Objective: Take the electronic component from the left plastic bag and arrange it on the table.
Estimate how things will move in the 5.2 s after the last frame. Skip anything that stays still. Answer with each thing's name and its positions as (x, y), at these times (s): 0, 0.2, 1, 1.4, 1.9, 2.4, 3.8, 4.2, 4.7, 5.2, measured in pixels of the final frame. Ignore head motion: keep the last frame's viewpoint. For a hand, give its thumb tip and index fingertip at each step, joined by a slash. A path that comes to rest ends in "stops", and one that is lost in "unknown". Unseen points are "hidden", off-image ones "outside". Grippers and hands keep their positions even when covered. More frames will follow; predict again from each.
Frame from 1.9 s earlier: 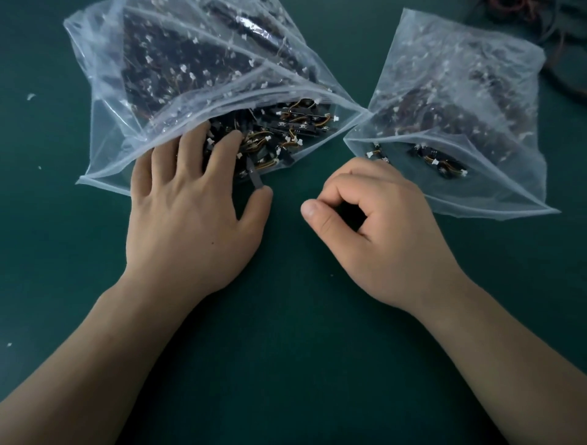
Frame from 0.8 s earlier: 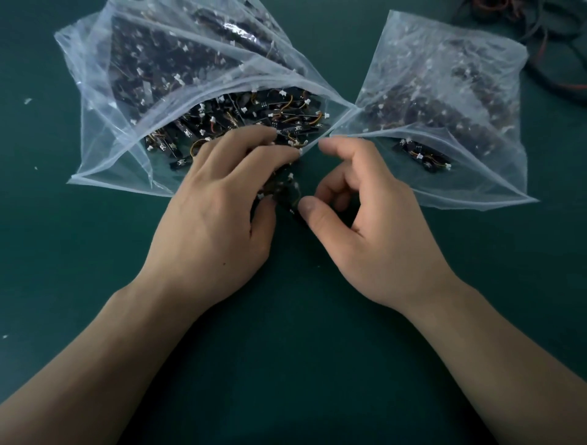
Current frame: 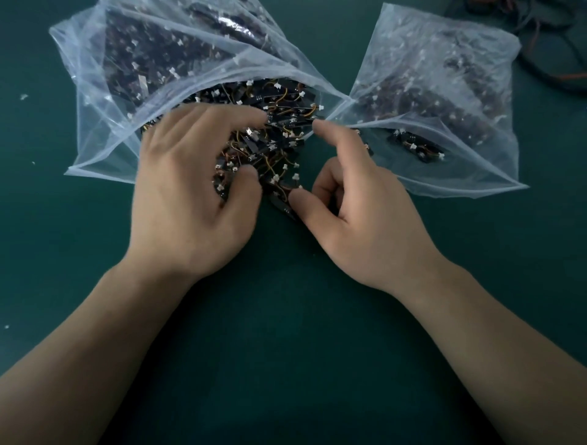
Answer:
black strip component with yellow wire: hidden hidden hidden (294, 191) (300, 272) (291, 302) (291, 302) (291, 302) (291, 302) (285, 273)
black strip component with red-orange wires: hidden hidden (306, 181) (319, 180) (360, 182) (338, 278) (328, 262) (320, 261) (315, 273) (317, 273)
handful of black wired components: (249, 161) (259, 172) (267, 180) (254, 203) hidden hidden hidden hidden hidden hidden
left hand: (243, 173)/(259, 125) (241, 183)/(266, 154) (263, 197)/(287, 168) (292, 195)/(297, 176) (257, 221)/(295, 228) (268, 199)/(282, 211) (295, 224)/(271, 243) (314, 267)/(291, 272) (286, 194)/(290, 215) (273, 225)/(284, 251)
right hand: (293, 193)/(315, 124) (302, 195)/(314, 129) (323, 175)/(328, 179) (318, 181)/(317, 180) (345, 187)/(324, 175) (315, 237)/(311, 243) (357, 240)/(346, 243) (328, 266)/(329, 250) (336, 250)/(332, 250) (330, 267)/(323, 256)

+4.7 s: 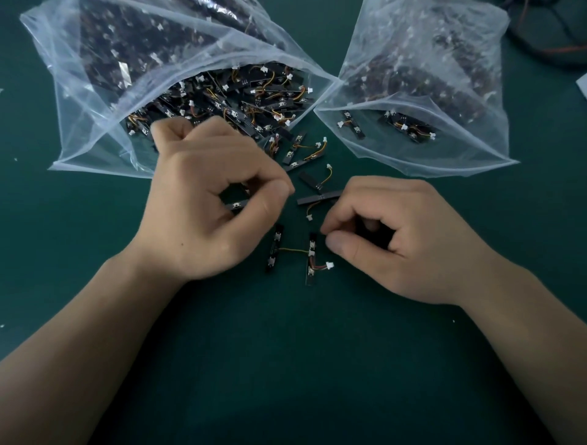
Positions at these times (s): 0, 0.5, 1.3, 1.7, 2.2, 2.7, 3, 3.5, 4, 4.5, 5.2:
black strip component with yellow wire: (274, 248) (280, 259) (287, 255) (290, 254) (290, 255) (294, 255) (296, 255) (293, 265) (285, 272) (294, 278) (292, 280)
black strip component with red-orange wires: (311, 258) (313, 258) (314, 256) (315, 256) (313, 256) (307, 257) (305, 260) (304, 261) (293, 266) (302, 265) (308, 267)
left hand: (278, 179)/(282, 201) (267, 211)/(279, 238) (281, 257)/(319, 225) (280, 254)/(316, 224) (280, 256)/(315, 228) (289, 249)/(299, 246) (290, 248)/(299, 248) (278, 216)/(302, 187) (273, 188)/(298, 179) (295, 251)/(335, 170) (292, 259)/(331, 191)
right hand: (330, 234)/(326, 235) (326, 251)/(318, 241) (325, 255)/(320, 243) (326, 260)/(319, 246) (323, 275)/(324, 259) (324, 271)/(317, 262) (322, 271)/(319, 252) (289, 290)/(309, 244) (291, 292)/(295, 250) (297, 294)/(299, 244) (303, 295)/(308, 245)

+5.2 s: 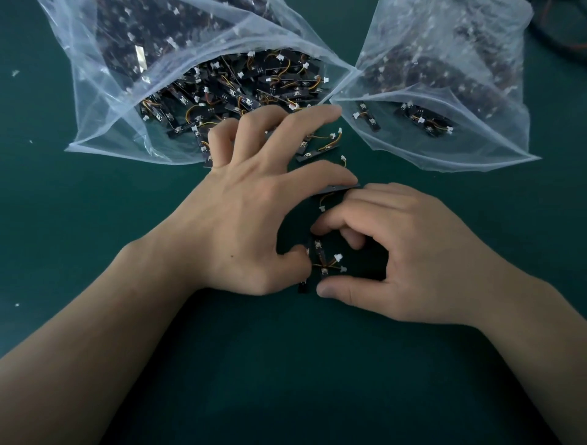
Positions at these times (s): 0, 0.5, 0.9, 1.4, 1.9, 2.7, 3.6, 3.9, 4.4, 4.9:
black strip component with yellow wire: (305, 271) (301, 270) (299, 269) (299, 269) (299, 269) (288, 281) (299, 284) (303, 284) (296, 287) (294, 289)
black strip component with red-orange wires: (321, 258) (322, 260) (323, 264) (312, 250) (312, 250) (299, 267) (318, 261) (321, 258) (321, 268) (320, 275)
left hand: (305, 250)/(346, 182) (314, 250)/(342, 185) (286, 207)/(320, 179) (273, 177)/(303, 172) (276, 172)/(301, 179) (284, 169)/(307, 165) (295, 244)/(365, 135) (305, 255)/(363, 151) (306, 252)/(364, 161) (301, 254)/(362, 163)
right hand: (316, 286)/(321, 236) (316, 290)/(320, 238) (315, 295)/(319, 240) (369, 186)/(342, 169) (342, 264)/(309, 220) (314, 289)/(286, 229) (323, 285)/(307, 234) (323, 286)/(314, 234) (322, 304)/(315, 242) (315, 311)/(316, 247)

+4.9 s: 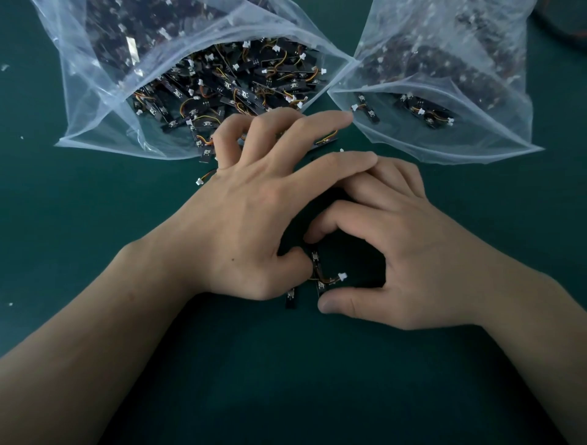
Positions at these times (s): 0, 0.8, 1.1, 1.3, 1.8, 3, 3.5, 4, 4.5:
black strip component with yellow wire: (292, 284) (288, 284) (288, 276) (288, 276) (289, 275) (293, 273) (293, 273) (293, 280) (297, 279)
left hand: (299, 249)/(360, 156) (297, 248)/(361, 151) (269, 176)/(304, 107) (261, 166)/(296, 135) (269, 163)/(300, 155) (276, 160)/(300, 161) (276, 166)/(302, 164) (308, 247)/(361, 144) (306, 243)/(356, 151)
right hand: (313, 307)/(314, 242) (306, 300)/(306, 237) (350, 213)/(332, 192) (355, 203)/(348, 196) (272, 315)/(313, 235) (269, 309)/(305, 241) (273, 313)/(295, 244) (322, 295)/(347, 266) (331, 283)/(342, 287)

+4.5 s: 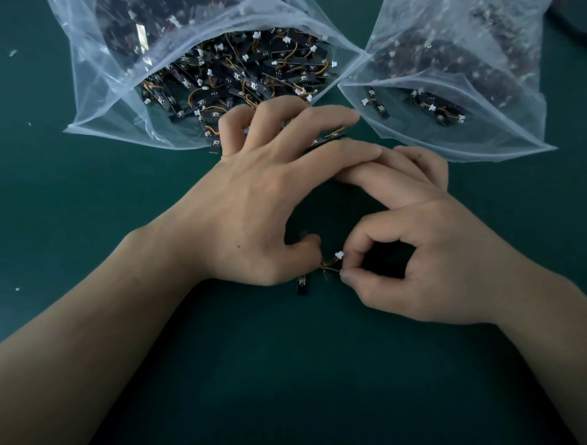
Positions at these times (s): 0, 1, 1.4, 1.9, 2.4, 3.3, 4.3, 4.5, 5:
black strip component with yellow wire: (303, 273) (297, 275) (299, 275) (300, 282) (297, 279) (300, 273) (313, 286) (307, 286) (310, 265)
left hand: (312, 238)/(365, 146) (317, 237)/(357, 142) (319, 236)/(357, 151) (320, 239)/(358, 151) (321, 239)/(359, 160) (313, 236)/(355, 161) (320, 236)/(356, 164) (320, 243)/(357, 168) (302, 202)/(345, 164)
right hand: (336, 278)/(347, 283) (343, 279)/(341, 234) (336, 276)/(335, 266) (339, 273)/(346, 272) (337, 263)/(345, 271) (345, 271)/(346, 275) (341, 273)/(330, 246) (343, 269)/(350, 267) (355, 267)/(366, 274)

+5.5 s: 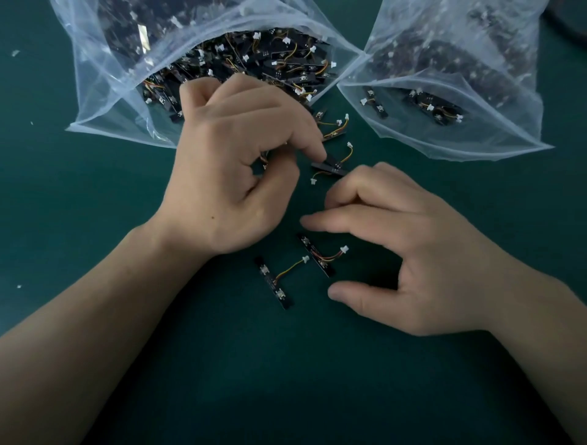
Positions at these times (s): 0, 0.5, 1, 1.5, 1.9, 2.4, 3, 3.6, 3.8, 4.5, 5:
black strip component with yellow wire: (272, 283) (272, 283) (320, 236) (367, 222) (345, 237) (328, 244) (326, 245) (322, 248) stops
black strip component with red-orange wires: (316, 255) (321, 256) (324, 253) (321, 253) (304, 249) stops
black strip component with white plug: (330, 170) (330, 170) (330, 170) (330, 170) (330, 170) (330, 170) (330, 170) (330, 170) (337, 174) (342, 176) (303, 193)
left hand: (270, 158)/(308, 167) (276, 164)/(309, 173) (281, 161)/(307, 174) (307, 237)/(313, 249) (297, 216)/(309, 231) (306, 216)/(311, 227) (299, 159)/(296, 183) (298, 158)/(301, 180) (299, 158)/(301, 179) (310, 153)/(325, 128) (302, 158)/(292, 148)
right hand: (327, 280)/(312, 222) (313, 272)/(301, 233) (350, 226)/(355, 234) (397, 221)/(399, 224) (373, 235)/(377, 233) (355, 243)/(362, 247) (351, 242)/(353, 243) (349, 210)/(350, 205) (356, 188)/(346, 179) (363, 182)/(371, 197) (352, 201)/(342, 189)

